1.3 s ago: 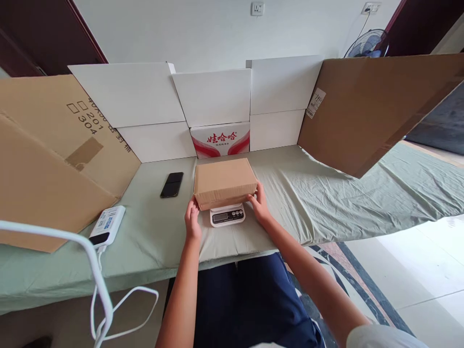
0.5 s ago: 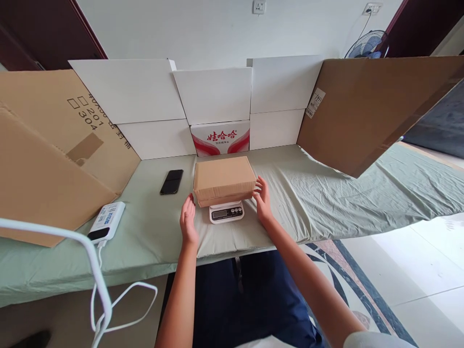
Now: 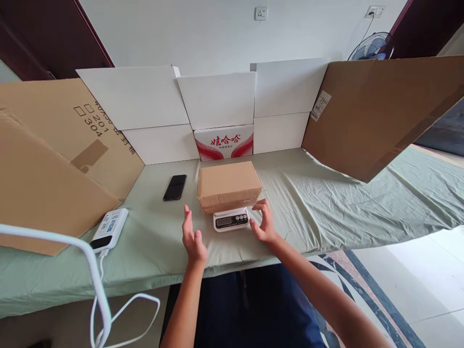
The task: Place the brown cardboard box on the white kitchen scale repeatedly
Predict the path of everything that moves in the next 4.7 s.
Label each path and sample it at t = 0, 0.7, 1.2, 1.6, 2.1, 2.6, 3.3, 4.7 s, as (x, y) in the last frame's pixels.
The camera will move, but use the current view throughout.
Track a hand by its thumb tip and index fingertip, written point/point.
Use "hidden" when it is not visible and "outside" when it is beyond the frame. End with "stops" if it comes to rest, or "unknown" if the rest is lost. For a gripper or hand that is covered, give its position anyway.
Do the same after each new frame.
small brown cardboard box: (229, 186) (229, 186) (224, 156) (224, 167) (224, 168) (224, 168) (222, 169) (227, 187)
left hand: (197, 229)/(189, 210) (176, 201)/(184, 190) (196, 177)/(199, 169) (197, 176)/(202, 173) (192, 175)/(200, 172) (208, 180)/(205, 173) (202, 193)/(198, 181) (199, 216)/(184, 197)
right hand: (252, 217)/(253, 211) (269, 179)/(265, 177) (244, 171)/(250, 158) (238, 173)/(245, 163) (240, 176)/(243, 164) (239, 178)/(243, 164) (241, 185)/(246, 168) (271, 192)/(275, 182)

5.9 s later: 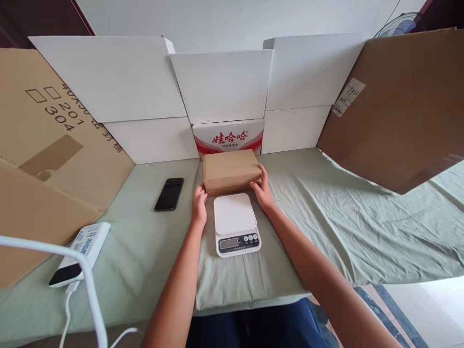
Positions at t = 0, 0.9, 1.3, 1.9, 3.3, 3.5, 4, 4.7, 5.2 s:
small brown cardboard box: (231, 171) (230, 172) (231, 172) (231, 170) (232, 197) (232, 197) (227, 173) stops
left hand: (208, 194)/(208, 183) (205, 192)/(204, 181) (208, 193)/(208, 181) (205, 202)/(199, 185) (204, 236)/(195, 216) (205, 233)/(196, 212) (207, 195)/(204, 182) (206, 195)/(203, 183) (208, 189)/(204, 182)
right hand: (251, 182)/(258, 164) (248, 185)/(258, 164) (249, 185)/(256, 164) (254, 191)/(266, 169) (264, 216)/(273, 191) (263, 215)/(272, 189) (246, 185)/(253, 165) stops

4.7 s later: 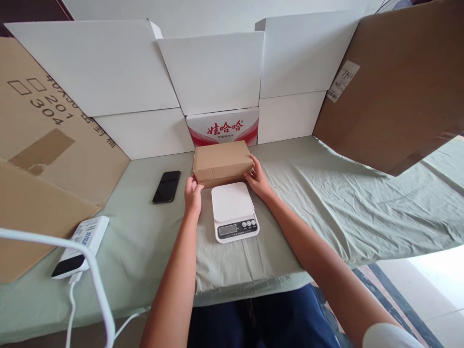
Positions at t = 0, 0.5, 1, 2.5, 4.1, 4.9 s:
small brown cardboard box: (223, 163) (223, 164) (224, 160) (228, 187) (229, 187) (226, 155)
left hand: (203, 185)/(199, 174) (205, 180)/(200, 173) (204, 178)/(198, 172) (196, 217)/(192, 206) (194, 216)/(195, 206) unknown
right hand: (243, 175)/(249, 154) (244, 175)/(249, 154) (246, 173)/(253, 152) (254, 205)/(266, 177) (260, 201)/(265, 177) (251, 171)/(259, 151)

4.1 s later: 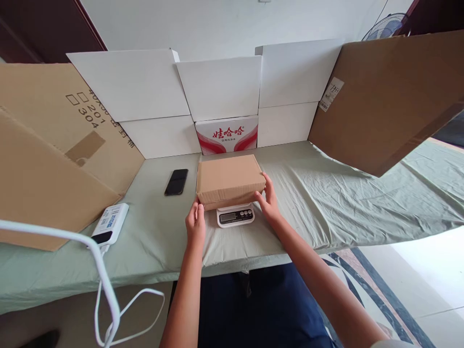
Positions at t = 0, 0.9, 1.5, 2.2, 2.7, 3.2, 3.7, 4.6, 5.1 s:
small brown cardboard box: (230, 181) (228, 155) (228, 162) (228, 162) (230, 164) (233, 179) stops
right hand: (255, 192)/(260, 173) (248, 168)/(256, 152) (248, 168)/(255, 155) (245, 171)/(251, 156) (250, 180)/(259, 160) (256, 197)/(264, 175) (255, 198)/(262, 176) (257, 195)/(263, 176) (258, 194)/(262, 177)

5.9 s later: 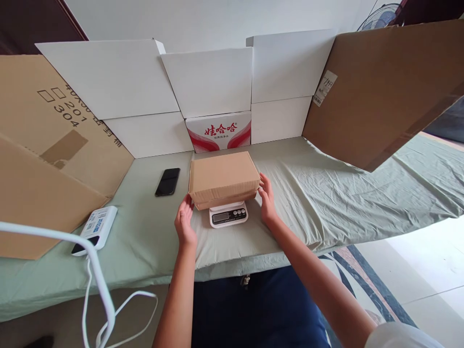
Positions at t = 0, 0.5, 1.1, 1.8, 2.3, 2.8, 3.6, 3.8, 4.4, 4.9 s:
small brown cardboard box: (224, 179) (224, 179) (224, 179) (224, 179) (224, 179) (217, 173) (217, 159) stops
left hand: (181, 208)/(187, 195) (178, 206)/(186, 196) (187, 208)/(191, 203) (189, 206)/(193, 198) (186, 206)/(190, 194) (186, 196)/(187, 187) (192, 174)/(194, 170) (191, 172)/(192, 168) (190, 172)/(196, 169) (191, 172)/(197, 171)
right hand: (259, 187)/(259, 174) (264, 183)/(259, 177) (261, 191)/(258, 185) (260, 187)/(259, 192) (261, 183)/(255, 186) (248, 181)/(251, 162) (238, 165)/(241, 152) (239, 164)/(243, 152) (234, 169)/(242, 152) (233, 169)/(242, 150)

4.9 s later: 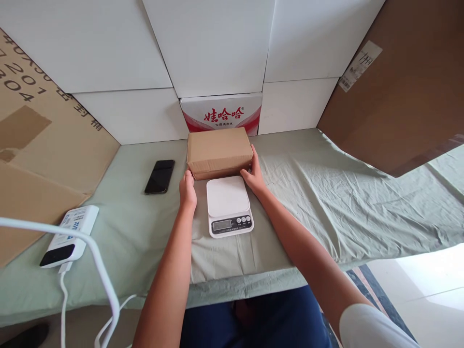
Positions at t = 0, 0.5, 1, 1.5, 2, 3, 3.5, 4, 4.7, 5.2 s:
small brown cardboard box: (220, 152) (228, 170) (228, 180) (227, 181) (227, 181) (227, 184) (227, 182) stops
left hand: (187, 169)/(194, 166) (188, 205)/(195, 190) (186, 212)/(191, 194) (183, 214)/(189, 196) (182, 215)/(187, 195) (179, 213)/(188, 194) (185, 208)/(192, 196) (184, 209)/(192, 197) (180, 169)/(164, 173) (175, 170)/(162, 170)
right hand: (238, 168)/(250, 144) (255, 191)/(267, 164) (257, 199)/(265, 172) (258, 198)/(266, 172) (263, 195)/(271, 170) (269, 193)/(264, 174) (266, 193)/(262, 174) (265, 191)/(265, 170) (274, 184)/(276, 168) (275, 183)/(276, 168)

